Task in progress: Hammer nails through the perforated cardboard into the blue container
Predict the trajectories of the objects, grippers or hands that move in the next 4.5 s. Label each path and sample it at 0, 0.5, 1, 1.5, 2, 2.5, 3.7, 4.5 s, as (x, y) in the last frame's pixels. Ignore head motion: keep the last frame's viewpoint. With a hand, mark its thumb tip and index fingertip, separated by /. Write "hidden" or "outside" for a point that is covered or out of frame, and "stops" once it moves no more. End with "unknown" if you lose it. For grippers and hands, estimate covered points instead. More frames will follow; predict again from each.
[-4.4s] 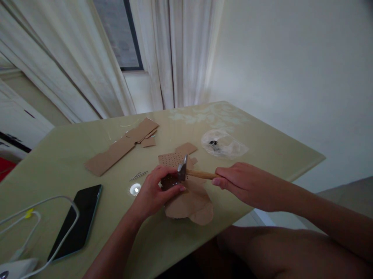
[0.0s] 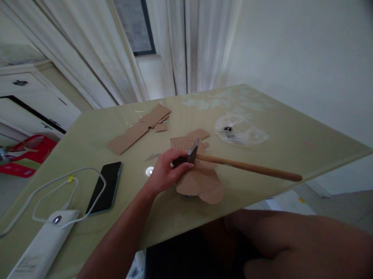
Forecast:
hammer with wooden handle: (219, 160) (217, 161) (218, 160) (208, 154) outside (327, 110) (295, 122) (285, 129)
left hand: (192, 163)/(191, 159) (192, 164)/(190, 159) (193, 163)/(191, 159) (194, 165)/(192, 157) (188, 161)/(193, 150) (163, 146)/(162, 144) (159, 155)/(159, 158) (168, 147)/(169, 146)

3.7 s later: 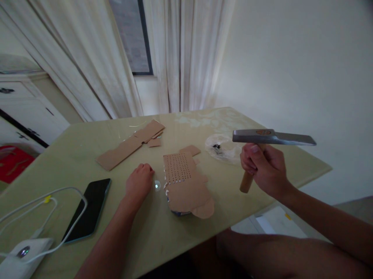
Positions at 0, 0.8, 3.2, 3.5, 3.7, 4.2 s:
hammer with wooden handle: (263, 147) (258, 152) (211, 164) (209, 167) (208, 166) (214, 164)
small metal nail: hidden (160, 161) hidden hidden hidden (140, 160)
left hand: (151, 171)/(151, 174) (161, 163)/(162, 162) (169, 166)/(165, 166) (169, 167)/(166, 165) (170, 169)/(167, 165) (144, 158)/(141, 158)
right hand: (248, 146)/(254, 162) (247, 151)/(252, 169) (210, 167)/(218, 176) (207, 170)/(215, 179) (207, 169)/(214, 178) (213, 166)/(219, 176)

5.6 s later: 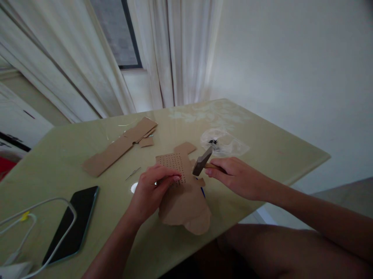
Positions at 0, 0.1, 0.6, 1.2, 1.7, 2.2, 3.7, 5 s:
hammer with wooden handle: (207, 165) (207, 166) (205, 169) (205, 168) (195, 162) (193, 157) (191, 166) (193, 164)
left hand: (177, 175)/(180, 178) (176, 176)/(181, 178) (178, 178)/(181, 179) (179, 179)/(182, 181) (179, 180)/(181, 181) (179, 180)/(182, 182) (181, 182)/(183, 183) (182, 182)/(182, 184)
right hand: (203, 169)/(207, 177) (203, 170)/(205, 178) (202, 174)/(209, 183) (202, 171)/(210, 180) (190, 171)/(199, 179) (189, 168)/(198, 176) (188, 172)/(198, 177) (189, 173)/(200, 177)

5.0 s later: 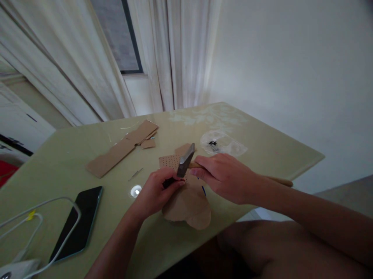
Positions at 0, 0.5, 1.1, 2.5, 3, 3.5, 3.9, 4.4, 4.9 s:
hammer with wooden handle: (193, 164) (192, 169) (192, 167) (206, 162) (209, 167) (207, 168) (204, 169) (200, 165) (199, 165)
small metal nail: hidden hidden hidden hidden (134, 166) (181, 176) (183, 178) stops
left hand: (183, 181)/(183, 183) (183, 183)/(182, 183) (191, 193)/(185, 177) (139, 170)/(137, 170) (139, 161)/(139, 162) (178, 175)/(180, 174) (181, 176)/(185, 177) stops
right hand: (190, 172)/(200, 176) (191, 175)/(200, 178) (190, 175)/(198, 178) (204, 167)/(212, 174) (207, 172)/(213, 179) (205, 173)/(213, 180) (203, 174)/(211, 181) (199, 170)/(208, 177) (198, 170)/(209, 178)

